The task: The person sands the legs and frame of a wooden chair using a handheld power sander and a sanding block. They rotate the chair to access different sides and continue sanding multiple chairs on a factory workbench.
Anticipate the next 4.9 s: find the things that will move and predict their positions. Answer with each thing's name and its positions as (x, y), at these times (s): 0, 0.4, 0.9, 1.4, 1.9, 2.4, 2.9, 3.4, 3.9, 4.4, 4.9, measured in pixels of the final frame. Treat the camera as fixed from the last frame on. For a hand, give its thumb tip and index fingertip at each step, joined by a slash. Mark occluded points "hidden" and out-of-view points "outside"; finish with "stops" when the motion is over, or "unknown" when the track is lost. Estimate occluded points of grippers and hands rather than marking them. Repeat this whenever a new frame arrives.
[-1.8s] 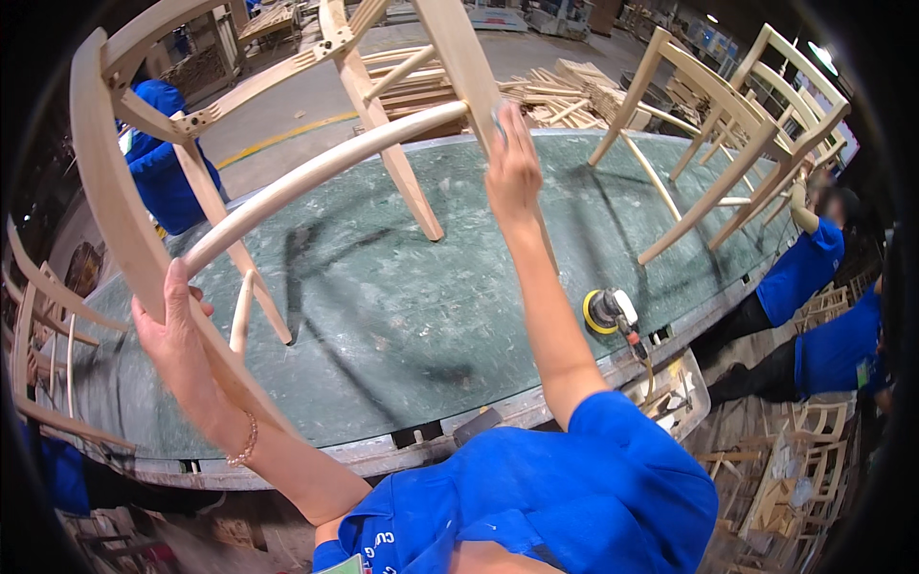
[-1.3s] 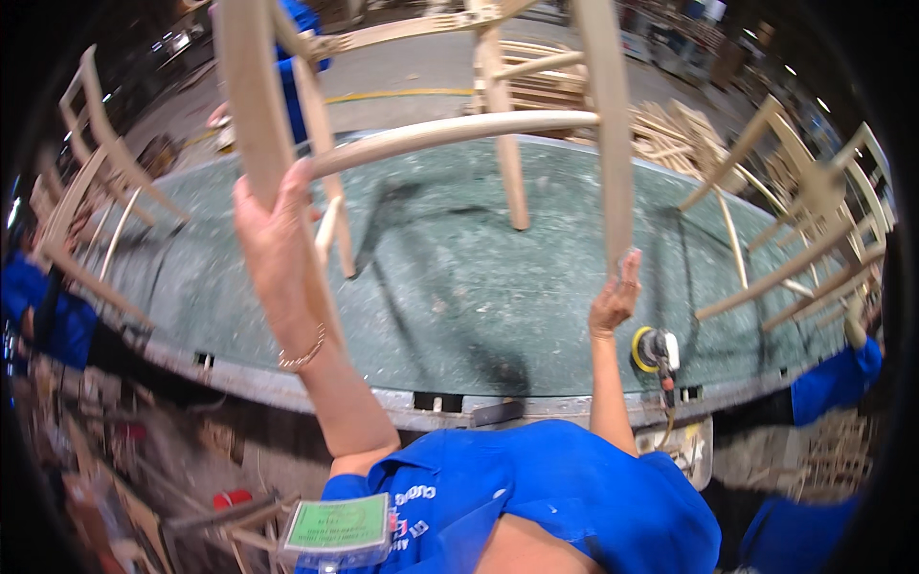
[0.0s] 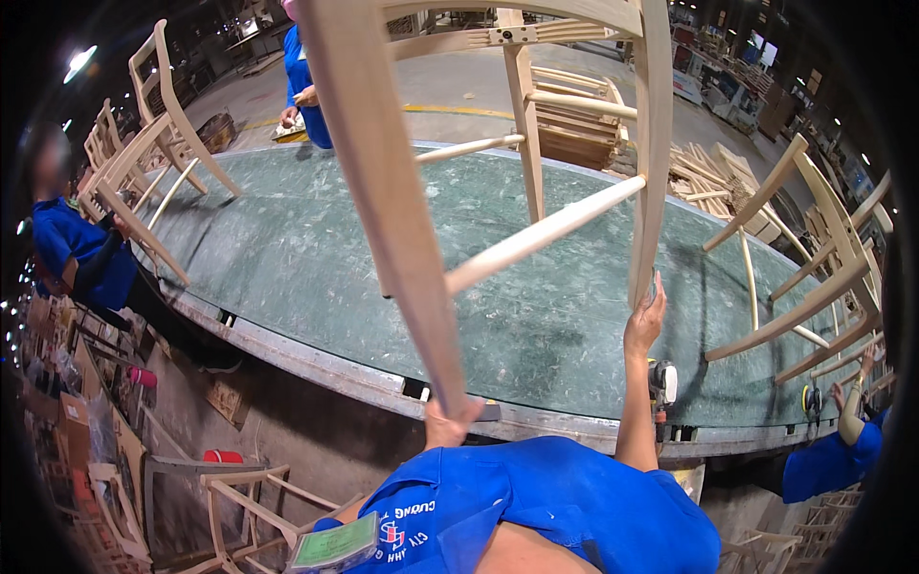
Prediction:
wooden chair frame: (481, 129) (517, 137) (604, 151) (602, 177) (589, 169) (600, 184) (610, 164) (610, 157) (613, 160) (628, 138) (631, 134)
grey sandpaper pad: (650, 287) (612, 366) (691, 356) (729, 318) (720, 371) (704, 424) (693, 311) (644, 259) (736, 300) (782, 184) (793, 217)
left hand: (482, 403)/(471, 407) (591, 451)/(590, 431) (414, 230)/(400, 220) (436, 125)/(422, 131) (482, 70)/(464, 75) (470, 75)/(459, 86) (485, 61)/(471, 72) (487, 61)/(474, 72) (495, 67)/(479, 78) (495, 71)/(479, 82) (497, 84)/(482, 93)
right hand: (645, 292)/(655, 274) (581, 404)/(607, 364) (688, 371)/(686, 363) (762, 344)/(734, 332) (714, 375)/(736, 356) (701, 428)/(710, 407) (666, 326)/(690, 292) (616, 286)/(633, 250) (716, 312)/(734, 284) (768, 195)/(789, 173) (788, 218)/(803, 199)

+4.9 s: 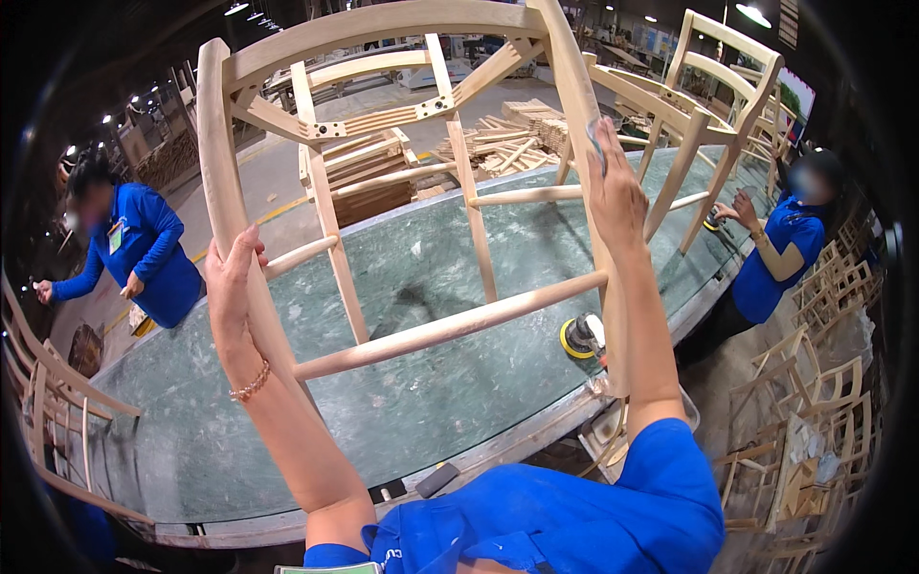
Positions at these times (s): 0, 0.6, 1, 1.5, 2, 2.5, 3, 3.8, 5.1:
wooden chair frame: (395, 179) (420, 168) (408, 178) (392, 184) (398, 213) (435, 197) (398, 156) (467, 153) (406, 143)
grey sandpaper pad: (596, 139) (633, 203) (644, 309) (648, 362) (628, 338) (608, 315) (482, 417) hidden (613, 220)
left hand: (254, 220)/(252, 230) (259, 216)/(257, 228) (270, 222)/(266, 231) (249, 221)/(265, 235) (315, 312)/(292, 307) (468, 317)/(411, 298) (430, 300)/(391, 272) (400, 296)/(390, 291) (332, 235)/(323, 229)
right hand: (590, 144)/(598, 116) (623, 206)/(625, 182) (631, 305)/(635, 292) (640, 358)/(638, 350) (639, 351)/(640, 335) (601, 315)/(602, 298) (465, 424)/(469, 388) (590, 368)/(605, 357) (614, 219)/(618, 209)

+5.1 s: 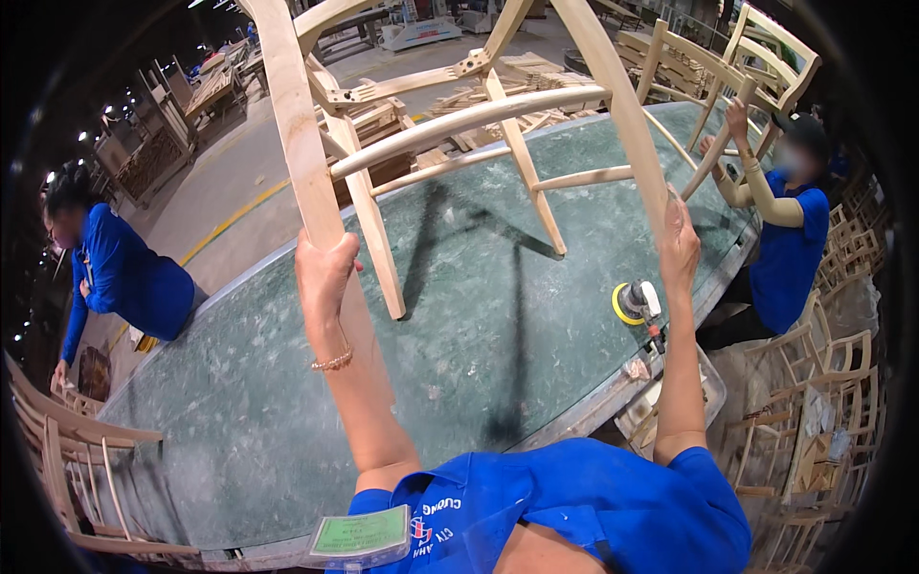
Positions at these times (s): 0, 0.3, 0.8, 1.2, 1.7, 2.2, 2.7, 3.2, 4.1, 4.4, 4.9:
wooden chair frame: (431, 115) (451, 108) (441, 111) (434, 108) (431, 121) (428, 121) (428, 112) (434, 118) (454, 152) (438, 181) (404, 209)
grey sandpaper pad: (672, 201) (587, 115) (533, 137) (498, 159) (500, 150) (552, 129) (532, 143) (537, 157) (619, 272) (502, 327) (476, 416)
left hand: (350, 238)/(336, 231) (354, 253)/(336, 244) (357, 266)/(339, 259) (361, 259)/(341, 253) (365, 260)/(344, 253) (369, 262)/(347, 255) (367, 266)/(345, 260) (378, 284)/(353, 278) (401, 335)/(375, 329) (383, 364)/(378, 341) (396, 399)/(382, 370)
right hand: (677, 202)/(672, 188) (571, 135)/(578, 98) (518, 145)/(531, 105) (488, 156)/(494, 120) (502, 172)/(502, 134) (539, 140)/(544, 102) (528, 150)/(535, 114) (532, 171)/(535, 135) (599, 267)/(613, 219) (504, 351)/(500, 318) (475, 426)/(463, 392)

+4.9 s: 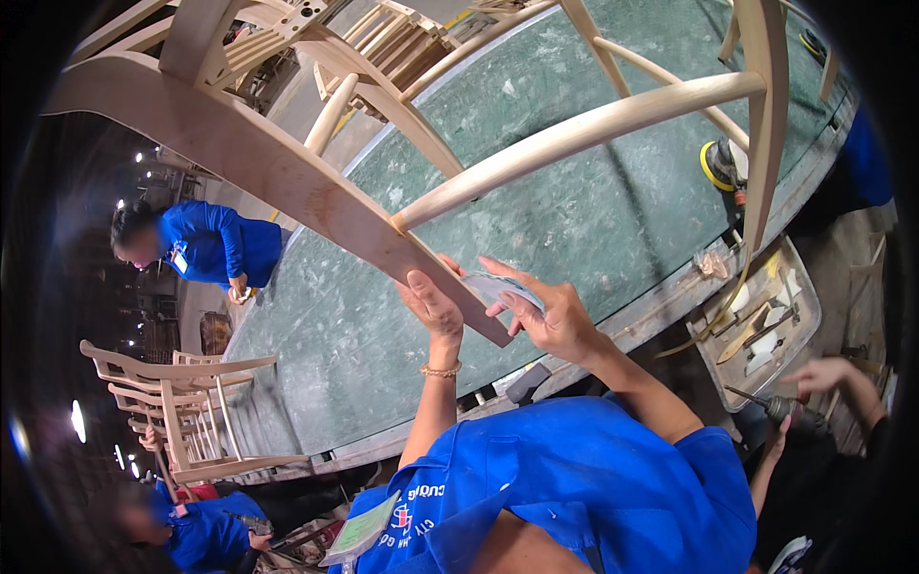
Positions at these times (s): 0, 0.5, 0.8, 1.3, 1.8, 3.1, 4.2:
wooden chair frame: (395, 93) (399, 95) (418, 52) (457, 8) (434, 2) (485, 6) (458, 8)
grey sandpaper pad: (503, 293) (442, 250) (425, 246) (581, 149) (616, 77) (769, 35) (796, 75)
left hand: (413, 276)/(415, 250) (403, 277)/(410, 247) (394, 270)/(406, 246) (402, 243)/(414, 223) (404, 230)/(413, 219) (431, 212)/(434, 203) (433, 219)/(439, 216)
right hand: (500, 303)/(489, 265) (452, 271)/(424, 206) (429, 267)/(406, 209) (587, 183)/(580, 120) (603, 98)/(614, 30) (781, 41)/(775, 29) (787, 67)/(794, 67)

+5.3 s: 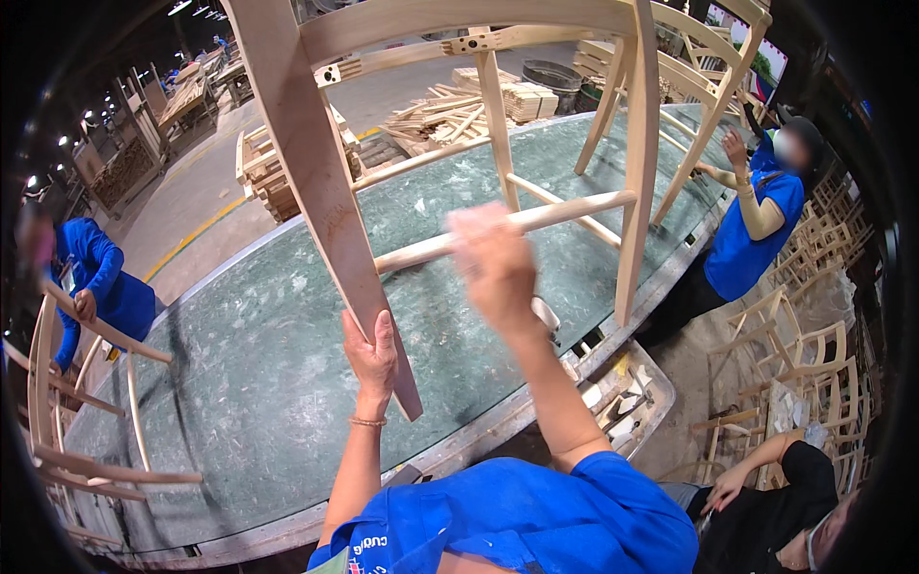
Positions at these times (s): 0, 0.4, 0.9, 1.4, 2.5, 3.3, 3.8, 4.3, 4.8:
wooden chair frame: (431, 136) (436, 125) (430, 119) (428, 109) (479, 161) (497, 154) (495, 162) (509, 117) (509, 117)
grey sandpaper pad: (467, 230) (480, 236) (519, 179) (520, 170) (566, 255) (587, 189) (616, 214) hidden hidden
power sander with yellow pad: (543, 316) (543, 316) (543, 316) (543, 316) (543, 316) (543, 316) (543, 316) (528, 324) (513, 355)
left hand: (383, 312)/(373, 308) (389, 310)/(375, 309) (391, 299)/(368, 296) (389, 292)/(367, 287) (445, 338)/(424, 320) (497, 311)/(480, 287) (366, 441)/(365, 438) (326, 545)/(328, 548) (344, 556)/(346, 556)
right hand: (454, 246)/(455, 220) (479, 239)/(478, 219) (513, 180)/(520, 156) (514, 174)/(523, 146) (564, 244)/(572, 222) (587, 185)/(586, 173) (598, 200)/(602, 195) (524, 295)/(551, 273) (525, 332)/(549, 311)

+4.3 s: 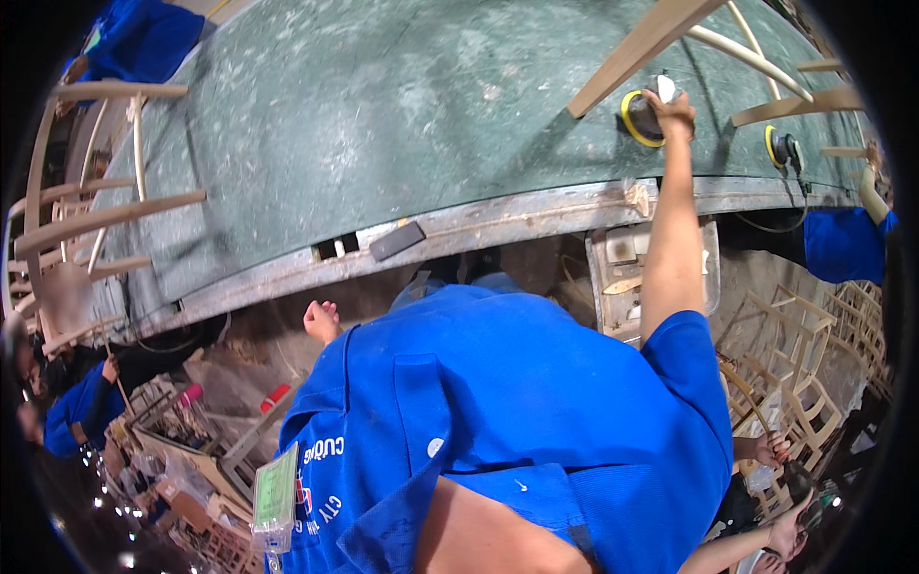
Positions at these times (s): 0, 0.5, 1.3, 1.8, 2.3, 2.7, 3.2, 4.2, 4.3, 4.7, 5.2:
power sander with yellow pad: (650, 112) (633, 135) (530, 111) (535, 112) (527, 130) (518, 132) (509, 127) stops
left hand: (310, 293)/(311, 295) (326, 308)/(328, 307) (322, 282)/(338, 263) (320, 289)/(338, 264) (313, 287)/(333, 267) (278, 302)/(288, 295) (276, 309)/(297, 299) (280, 310)/(297, 297) stops
right hand: (639, 90)/(677, 90) (626, 126)/(658, 124) (506, 131)/(521, 88) (512, 120)/(527, 91) (511, 144)/(531, 95) (491, 141)/(522, 103) (461, 128)/(501, 100) stops

